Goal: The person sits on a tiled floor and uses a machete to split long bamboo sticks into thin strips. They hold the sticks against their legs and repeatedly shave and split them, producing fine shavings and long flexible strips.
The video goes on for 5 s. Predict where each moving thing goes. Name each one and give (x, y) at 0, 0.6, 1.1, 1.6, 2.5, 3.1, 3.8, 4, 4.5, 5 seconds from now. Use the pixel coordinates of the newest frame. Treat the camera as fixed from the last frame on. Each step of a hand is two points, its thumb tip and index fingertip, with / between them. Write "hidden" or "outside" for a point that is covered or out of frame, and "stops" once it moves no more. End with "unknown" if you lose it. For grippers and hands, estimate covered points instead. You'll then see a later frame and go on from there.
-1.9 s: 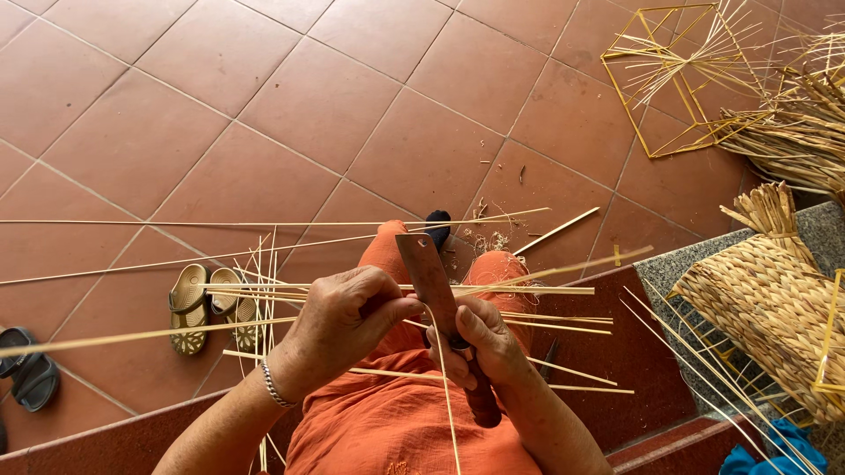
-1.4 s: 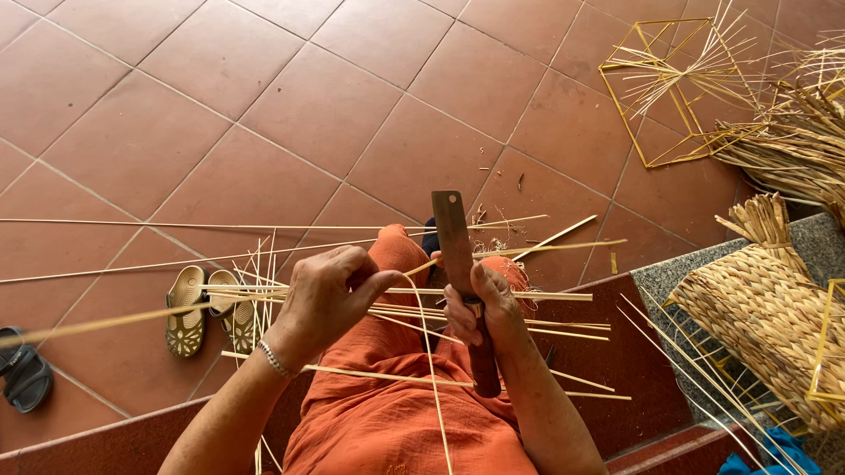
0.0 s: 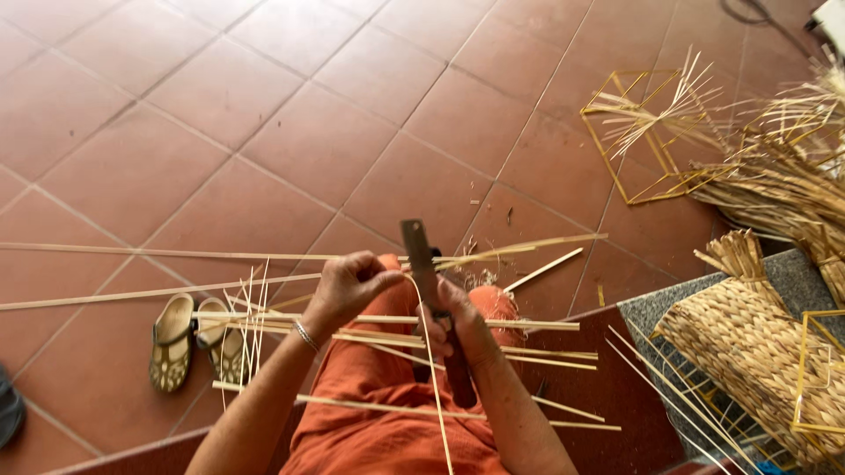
machete with dark handle: (436, 311) (443, 296) (452, 276) (454, 273) (440, 306) (457, 331) (486, 375) (497, 360) (468, 345) (470, 313)
thin forked bamboo strip: (412, 270) (414, 265) (410, 251) (397, 254) (450, 271) (611, 447) (421, 390) (430, 382) (428, 375) (409, 332)
left hand: (399, 276)/(381, 277) (408, 269)/(390, 272) (403, 253)/(384, 256) (394, 252)/(378, 256) (413, 278)/(400, 276) (353, 400)/(333, 390) (379, 407)/(342, 400) (376, 376)/(366, 362) (375, 359)/(375, 356) (368, 350)/(366, 348)
right hand: (451, 280)/(410, 275) (454, 264)/(416, 265) (456, 234)/(419, 230) (452, 223)/(421, 222) (457, 276)/(415, 281) outside (519, 370)/(451, 362) (528, 336)/(456, 337) (496, 312)/(437, 317) (496, 278)/(442, 276)

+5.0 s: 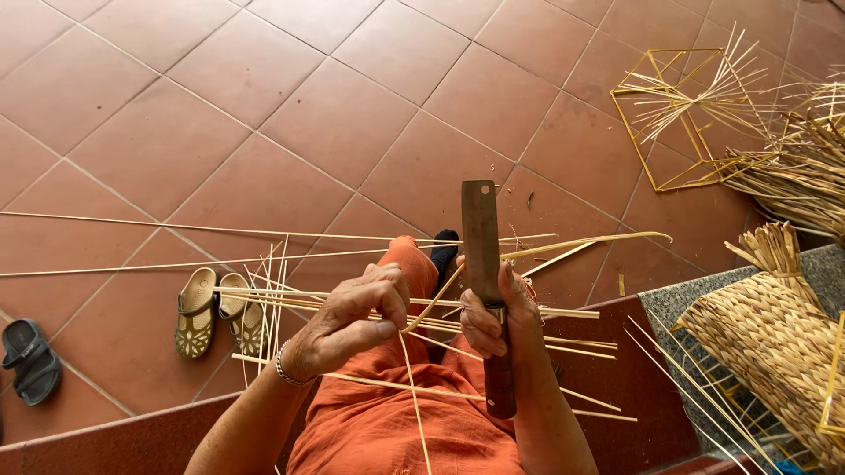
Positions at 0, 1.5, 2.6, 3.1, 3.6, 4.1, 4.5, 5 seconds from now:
machete with dark handle: (487, 297) (489, 264) (486, 266) (472, 288) (497, 284) (512, 278) (536, 283) (504, 384)
thin forked bamboo strip: (425, 314) (431, 276) (430, 241) (278, 180) (199, 331) (227, 404) (237, 359) (237, 359)
straight flat bamboo stick: (433, 392) (433, 392) (433, 392) (433, 392) (433, 392) (433, 392) (433, 392) (421, 354)
left hand: (384, 330)/(383, 328) (394, 317)/(397, 303) (346, 283)/(358, 283) (240, 256)/(252, 255) (240, 382)/(246, 382) (280, 470)/(284, 474) (290, 387)/(295, 378) (310, 345)/(326, 338)
right hand: (516, 263)/(460, 259) (512, 231)/(466, 226) (510, 234)/(460, 229) (481, 249)/(439, 252) (506, 244)/(461, 249) (523, 239)/(476, 244) (555, 249)/(500, 248) (519, 354)/(468, 350)

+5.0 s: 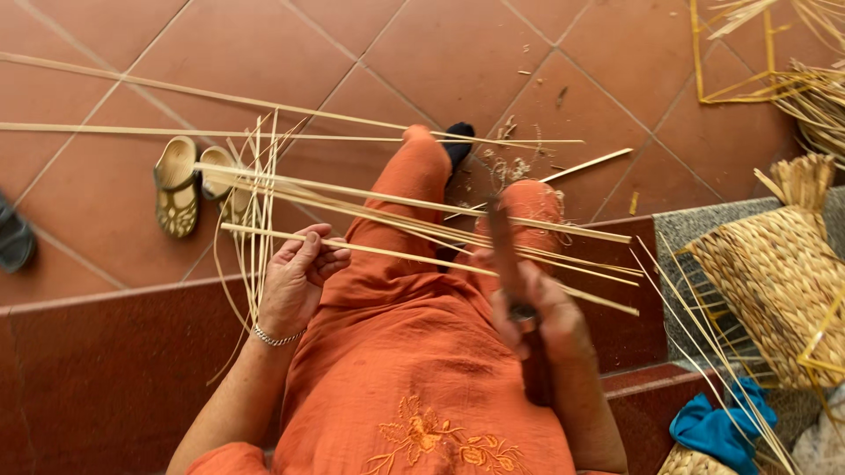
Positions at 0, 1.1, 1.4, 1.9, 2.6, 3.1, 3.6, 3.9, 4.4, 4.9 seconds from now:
machete with dark handle: (516, 298) (465, 281) (492, 272) (449, 285) (479, 260) (501, 247) (461, 267) (494, 247) (522, 238) (558, 230)
straight flat bamboo stick: (433, 261) (541, 223) (543, 222) (530, 234) (535, 239) (506, 242) (468, 252) (464, 253) (439, 252) (419, 250)
left hand: (307, 237)/(324, 231) (396, 264)/(401, 252) (380, 280)/(384, 270) (387, 290)/(392, 285) (318, 300)/(327, 294) (280, 290)/(290, 281) (345, 279)/(349, 275) (315, 281)/(321, 279) (278, 275)/(282, 272) (267, 265)/(271, 262)
right hand: (540, 271)/(480, 260) (465, 277)/(461, 238) (487, 267)/(486, 232) (449, 286)/(445, 269) (484, 269)/(482, 250) (501, 256)/(502, 235) (462, 266)/(462, 250) (496, 259)/(497, 240) (521, 247)/(526, 228) (558, 233)/(566, 217)

